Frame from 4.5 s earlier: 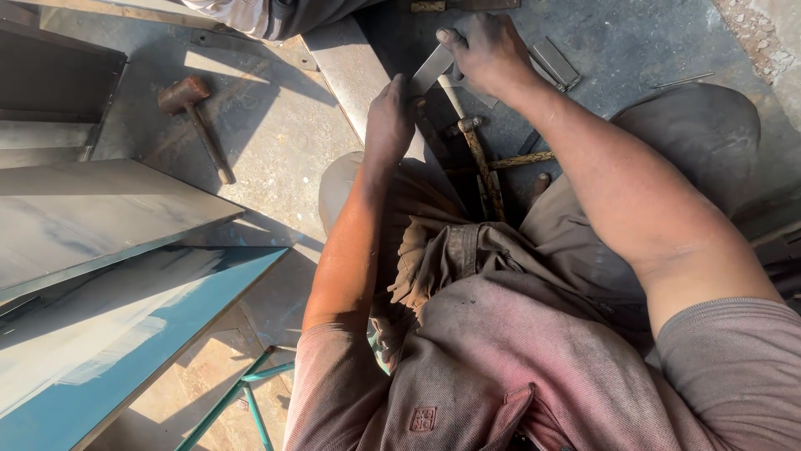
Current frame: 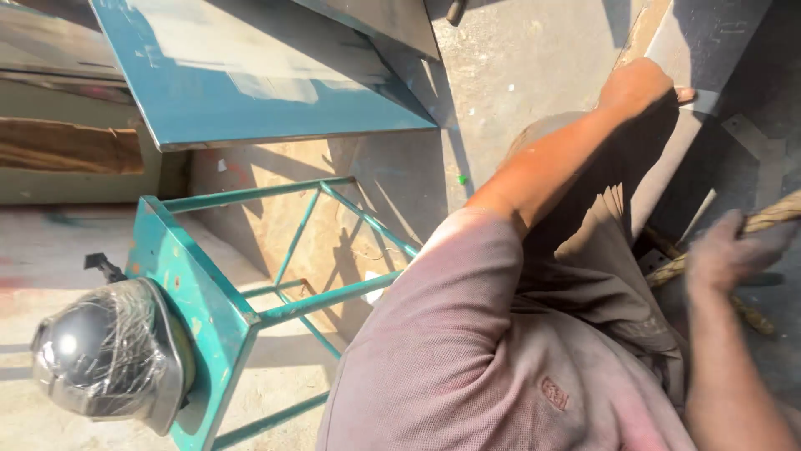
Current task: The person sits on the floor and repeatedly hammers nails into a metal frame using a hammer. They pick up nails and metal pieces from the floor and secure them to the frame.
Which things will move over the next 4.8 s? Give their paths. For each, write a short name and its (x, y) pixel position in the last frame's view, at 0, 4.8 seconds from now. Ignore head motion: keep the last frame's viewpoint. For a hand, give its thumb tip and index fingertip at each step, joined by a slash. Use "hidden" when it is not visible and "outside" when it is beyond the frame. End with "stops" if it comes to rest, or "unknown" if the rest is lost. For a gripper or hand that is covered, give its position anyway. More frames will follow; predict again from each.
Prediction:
wooden-handled hammer: (755, 223) outside
right hand: (745, 221)/(770, 210) (786, 222)/outside

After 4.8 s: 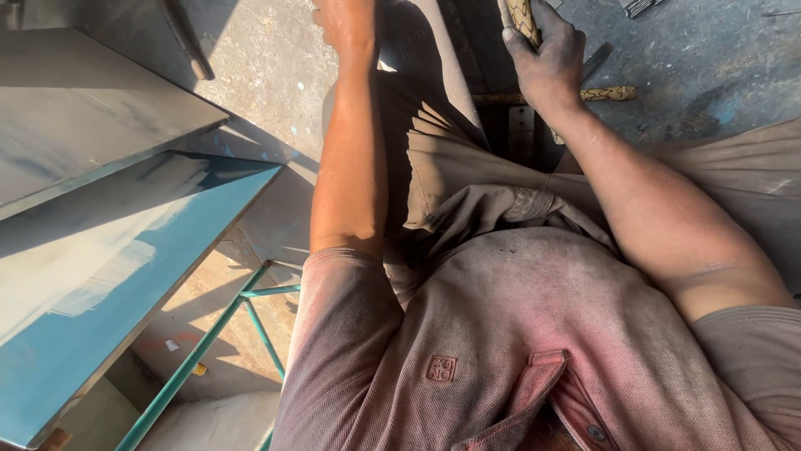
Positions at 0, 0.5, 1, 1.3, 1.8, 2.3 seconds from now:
wooden-handled hammer: (524, 25) (520, 21) (528, 20) (537, 8) (515, 6) (496, 21)
small flat metal strip: hidden outside (455, 13) outside (409, 3) (407, 7)
right hand: (507, 31)/(516, 7) (506, 31)/(513, 18) (515, 34)/(519, 40) (524, 23)/(528, 27) (507, 18)/(518, 21) (489, 40)/(501, 11)

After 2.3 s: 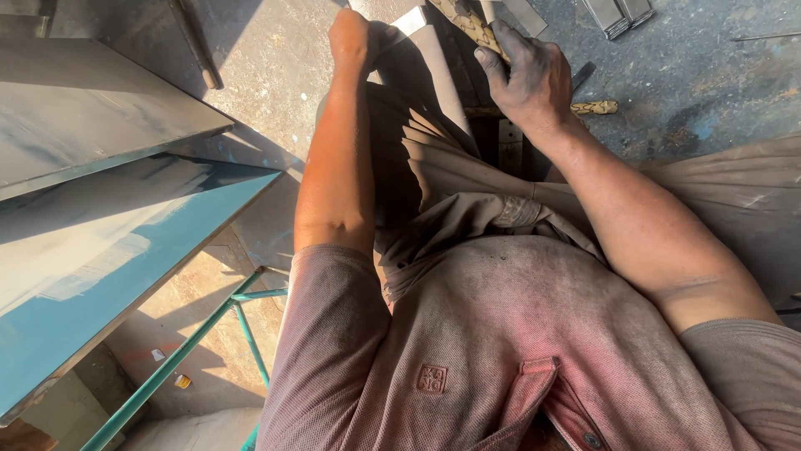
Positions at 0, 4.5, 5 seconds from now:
wooden-handled hammer: (486, 35) (545, 112) (545, 112)

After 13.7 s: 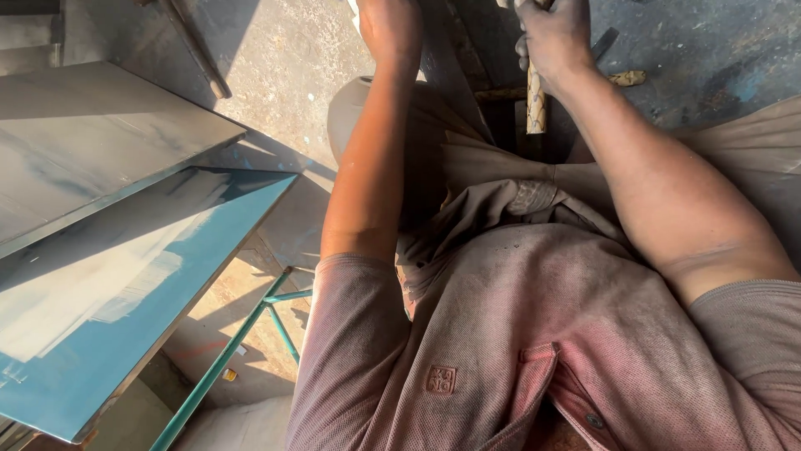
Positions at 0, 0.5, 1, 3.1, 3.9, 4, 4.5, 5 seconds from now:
wooden-handled hammer: (536, 44) (512, 46) (517, 26) outside (480, 24) (478, 21) (469, 18) outside
small flat metal strip: hidden hidden outside (400, 11) (395, 17) (394, 15) (378, 6) hidden
right hand: outside/(526, 9) (496, 53)/(510, 21) (501, 41)/(513, 15) (496, 7)/(520, 5) (472, 43)/(495, 15) (469, 40)/(494, 12) (482, 39)/(495, 20) (497, 30)/outside

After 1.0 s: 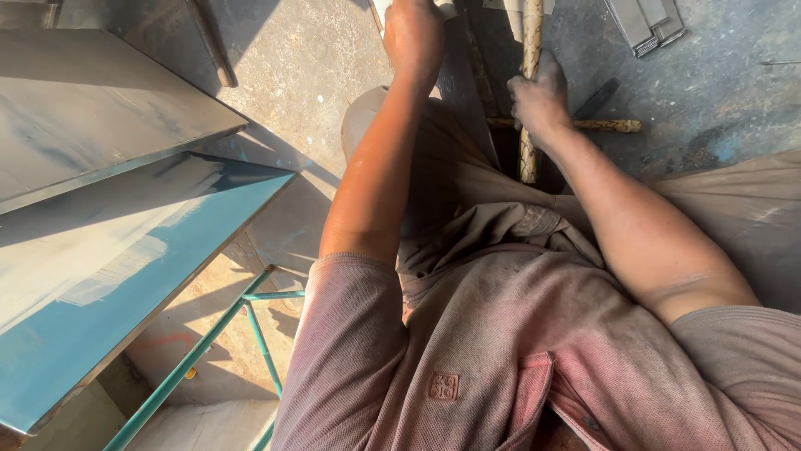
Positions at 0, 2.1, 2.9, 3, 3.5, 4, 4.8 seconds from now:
wooden-handled hammer: (531, 65) (543, 40) (501, 59) (499, 57) (489, 52) (506, 37) (506, 58)
small flat metal strip: (438, 9) (424, 34) (419, 39) (419, 37) (405, 26) hidden hidden
left hand: (425, 3)/(425, 9) (419, 17)/(400, 8) (421, 27)/(403, 41) (420, 27)/(399, 43) (397, 3)/(371, 1) outside/(412, 12) outside/(409, 7)
right hand: (514, 77)/(528, 55) (520, 47)/(540, 49) (492, 76)/(515, 53) (490, 72)/(515, 51) (499, 72)/(513, 57) (513, 67)/(527, 24) (515, 87)/(520, 42)

